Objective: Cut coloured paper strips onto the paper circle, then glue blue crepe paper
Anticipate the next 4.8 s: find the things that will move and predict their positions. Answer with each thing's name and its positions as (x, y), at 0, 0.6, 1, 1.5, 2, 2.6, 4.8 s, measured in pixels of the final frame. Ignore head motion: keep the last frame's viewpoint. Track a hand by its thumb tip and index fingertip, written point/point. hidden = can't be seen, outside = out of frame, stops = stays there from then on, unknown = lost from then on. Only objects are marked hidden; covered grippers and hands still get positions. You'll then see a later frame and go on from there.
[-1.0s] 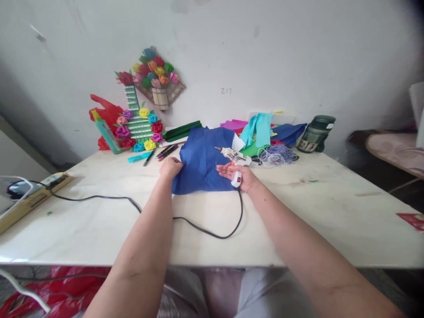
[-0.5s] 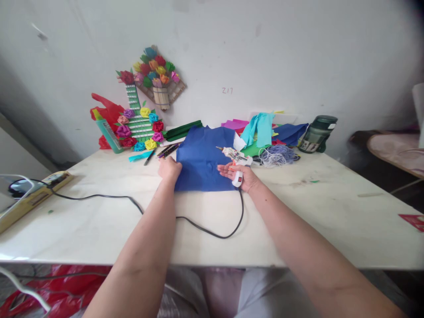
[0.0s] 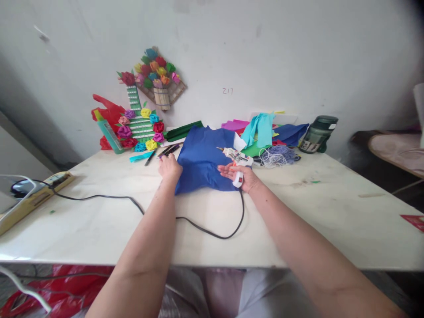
white hot glue gun: (238, 163) (239, 161) (242, 159) (239, 150) (218, 138) (159, 157) (140, 164)
left hand: (177, 165)/(175, 156) (214, 168)/(205, 154) (214, 166)/(204, 153) (233, 167)/(228, 176) (221, 157)/(214, 163) (165, 164)/(163, 175) (148, 163)/(145, 173)
right hand: (231, 169)/(228, 167) (233, 168)/(231, 165) (236, 163)/(233, 162) (238, 152)/(229, 154) (234, 153)/(225, 152) (232, 156)/(225, 160) (223, 164)/(218, 168)

